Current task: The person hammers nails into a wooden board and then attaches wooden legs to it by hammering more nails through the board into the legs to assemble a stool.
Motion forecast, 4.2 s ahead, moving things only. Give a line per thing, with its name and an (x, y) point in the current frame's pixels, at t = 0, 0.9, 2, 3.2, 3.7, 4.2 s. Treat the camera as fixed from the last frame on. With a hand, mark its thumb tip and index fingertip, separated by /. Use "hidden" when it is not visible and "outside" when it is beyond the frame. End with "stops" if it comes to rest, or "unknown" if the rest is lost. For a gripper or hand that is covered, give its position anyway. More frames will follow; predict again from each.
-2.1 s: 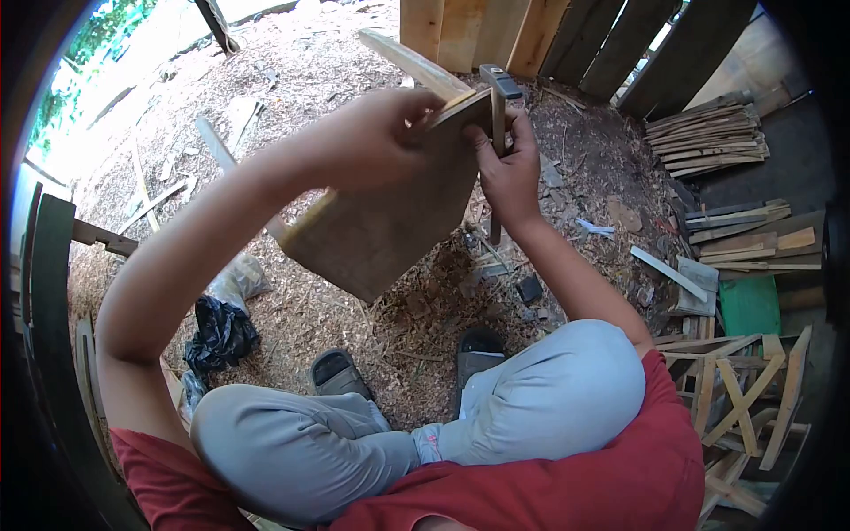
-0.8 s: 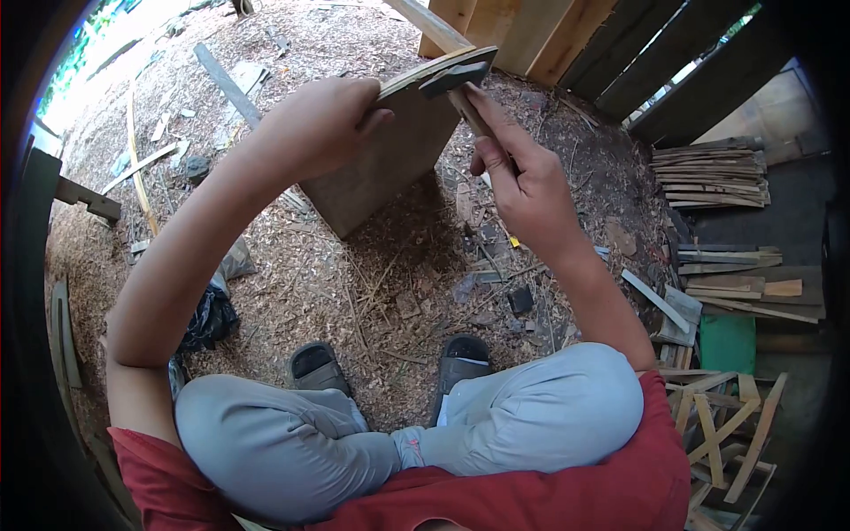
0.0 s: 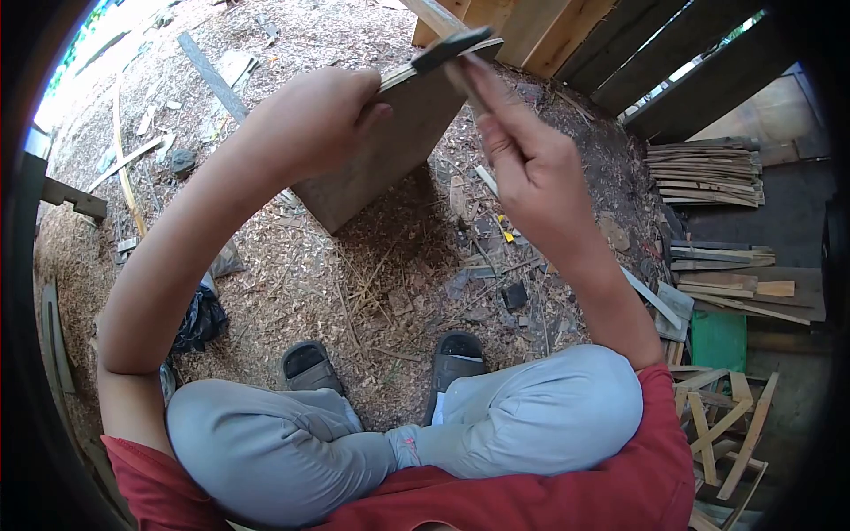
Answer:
wooden stool with grey plywood top: (385, 143) (383, 147) (384, 152) (362, 124) (360, 118) (344, 98)
hammer with wooden handle: (471, 90) (467, 101) (474, 103) (412, 150) (418, 178) (430, 165)
left hand: (382, 106)/(352, 104) (384, 112)/(353, 109) (383, 113)/(355, 109) (285, 170)/(305, 161) (258, 124)/(275, 124) (251, 174)/(262, 158)
right hand: (481, 122)/(469, 57) (482, 132)/(466, 73) (480, 136)/(472, 76) (417, 174)/(410, 127) (391, 176)/(409, 189) (400, 165)/(416, 167)

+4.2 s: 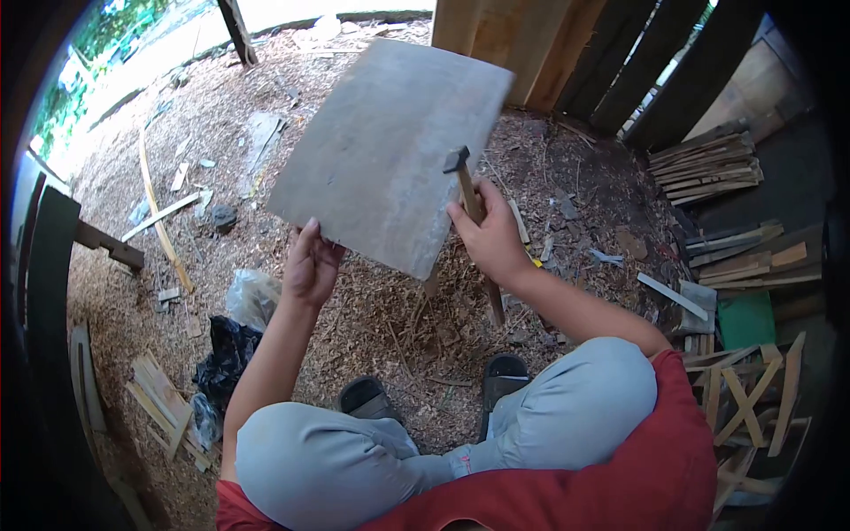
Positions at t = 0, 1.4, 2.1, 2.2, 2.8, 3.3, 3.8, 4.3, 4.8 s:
wooden stool with grey plywood top: (392, 153) (448, 161) (433, 164) (433, 164) (399, 148) (458, 219) (492, 192) (510, 196) (514, 197)
hammer with wooden handle: (471, 203) (518, 175) (511, 211) (501, 224) (527, 209) (524, 210) (582, 215) (579, 182) (575, 162)
left hand: (311, 222)/(319, 208) (453, 254)/(437, 279) (412, 226)/(433, 230) (407, 227)/(429, 231) (346, 159)/(344, 152) (463, 155)/(463, 144) (516, 147)/(505, 128) (503, 176)/(485, 160) (514, 169)/(494, 165)
right hand: (448, 205)/(460, 206) (508, 185)/(514, 175) (508, 223)/(506, 218) (499, 235)/(498, 229) (517, 218)/(516, 210) (511, 216)/(505, 214) (580, 199)/(571, 200) (577, 197)/(577, 166) (580, 174)/(574, 145)

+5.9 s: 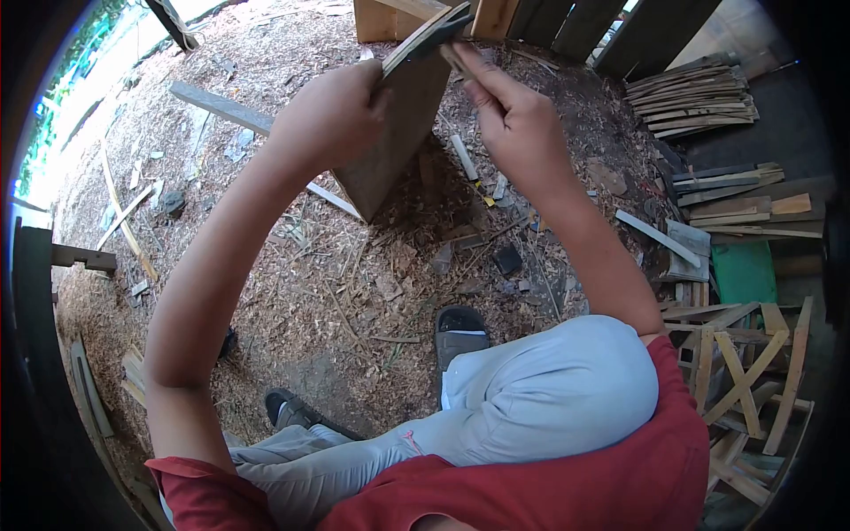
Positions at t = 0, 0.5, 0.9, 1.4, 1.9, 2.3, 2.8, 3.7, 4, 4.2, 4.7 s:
wooden stool with grey plywood top: (398, 122) (399, 122) (369, 111) (307, 70) (299, 120) (307, 121) (312, 120) (303, 133) (309, 130) stops
hammer with wooden handle: (461, 65) (457, 67) (465, 84) (418, 95) (401, 114) (374, 153) (310, 171) (387, 169) (396, 168) (394, 169) (385, 157)
left hand: (387, 91)/(367, 89) (388, 92)/(368, 92) (338, 91)/(325, 84) (207, 121)/(229, 103) (303, 177)/(286, 165) (242, 198)/(275, 176) (278, 184)/(295, 176) (330, 172)/(349, 166) (339, 170)/(354, 191) stops
right hand: (467, 85)/(456, 45) (469, 93)/(455, 59) (467, 102)/(461, 62) (420, 115)/(410, 67) (402, 129)/(394, 91) (383, 166)/(369, 134) (332, 187)/(300, 159) (401, 184)/(378, 149) (411, 187)/(388, 151) (412, 187)/(383, 151) (411, 180)/(371, 137)

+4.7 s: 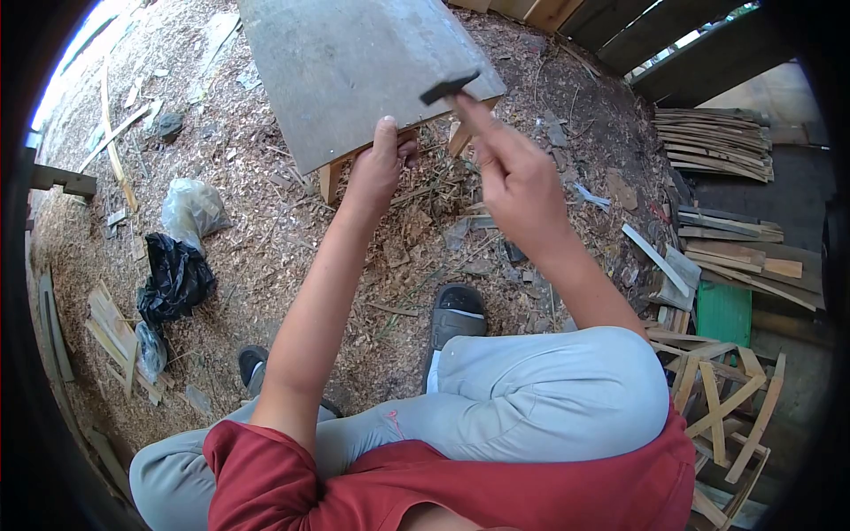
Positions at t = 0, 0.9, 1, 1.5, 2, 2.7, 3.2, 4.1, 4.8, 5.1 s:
wooden stool with grey plywood top: (365, 64) (364, 60) (363, 59) (358, 59) (355, 55) (351, 62) (353, 64) (346, 70) stops
hammer with wooden handle: (465, 115) (539, 86) (459, 123) (508, 84) (446, 129) (533, 79) (544, 61) (458, 125) (468, 113) (466, 119)
right hand: (482, 148)/(461, 89) (508, 136)/(488, 76) (488, 149)/(451, 103) (515, 125)/(496, 60) (487, 152)/(462, 99) (531, 112)/(537, 48) (535, 108)/(544, 37) (485, 153)/(460, 103) (486, 149)/(461, 94) (487, 147)/(462, 91)

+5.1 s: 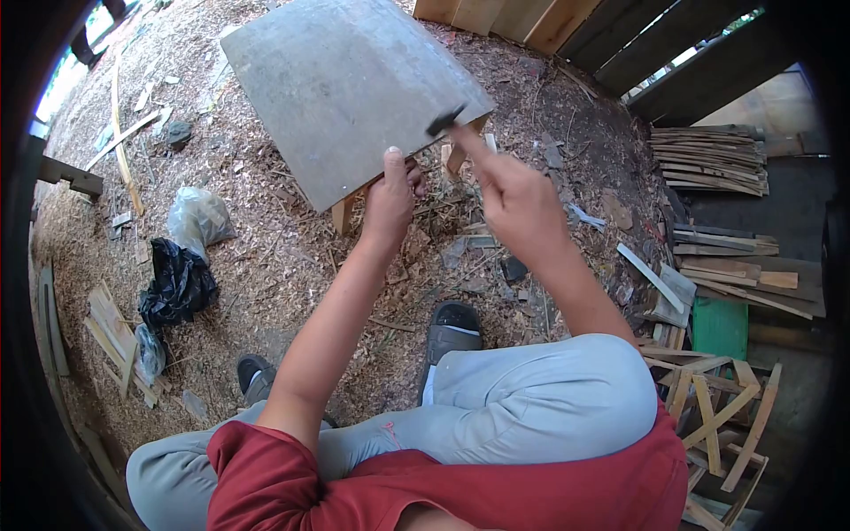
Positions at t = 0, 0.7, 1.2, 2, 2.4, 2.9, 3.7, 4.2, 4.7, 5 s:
wooden stool with grey plywood top: (353, 93) (355, 94) (353, 94) (349, 87) (365, 29) (402, 92) (348, 154) (348, 144) stops
hammer with wooden handle: (464, 143) (462, 142) (473, 139) (397, 152) (450, 50) (514, 156) (445, 227) (452, 217) (438, 203) (444, 188)
left hand: (391, 142)/(408, 174) (394, 151)/(418, 159) (392, 153)/(413, 150) (363, 220)/(342, 196) (314, 169)/(284, 130) (147, 176)/(160, 156) (354, 219)/(348, 214) (333, 214)/(322, 211) (396, 191)/(407, 164) (393, 188)/(408, 166)
right hand: (483, 170)/(460, 117) (479, 172)/(454, 125) (477, 159)/(470, 113) (404, 161)/(398, 132) (435, 62)/(448, 44) (505, 93)/(509, 103) (427, 190)/(427, 193) (445, 213)/(440, 207) (442, 215)/(437, 192) (447, 206)/(444, 182)

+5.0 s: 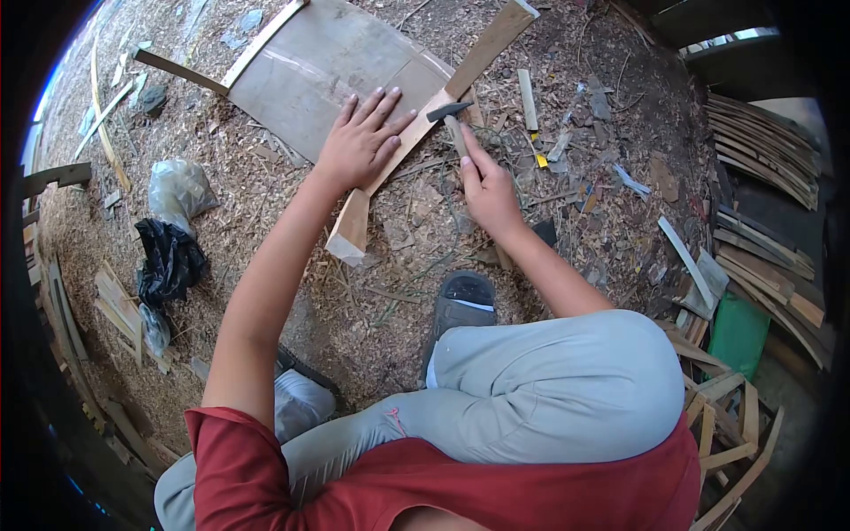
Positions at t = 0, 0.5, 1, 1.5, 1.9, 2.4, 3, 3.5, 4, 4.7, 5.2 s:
hammer with wooden handle: (460, 141) (461, 137) (442, 144) (437, 150) (434, 154) (437, 150) (438, 151) (444, 143) (435, 153) (438, 148) (403, 192)
right hand: (463, 164)/(461, 131) (460, 164)/(459, 129) (455, 169)/(448, 129) (453, 176)/(442, 135) (451, 183)/(435, 144) (455, 173)/(442, 134) (453, 180)/(436, 141) (453, 171)/(445, 129) (454, 178)/(442, 137) (452, 176)/(441, 137) (428, 206)/(409, 177)

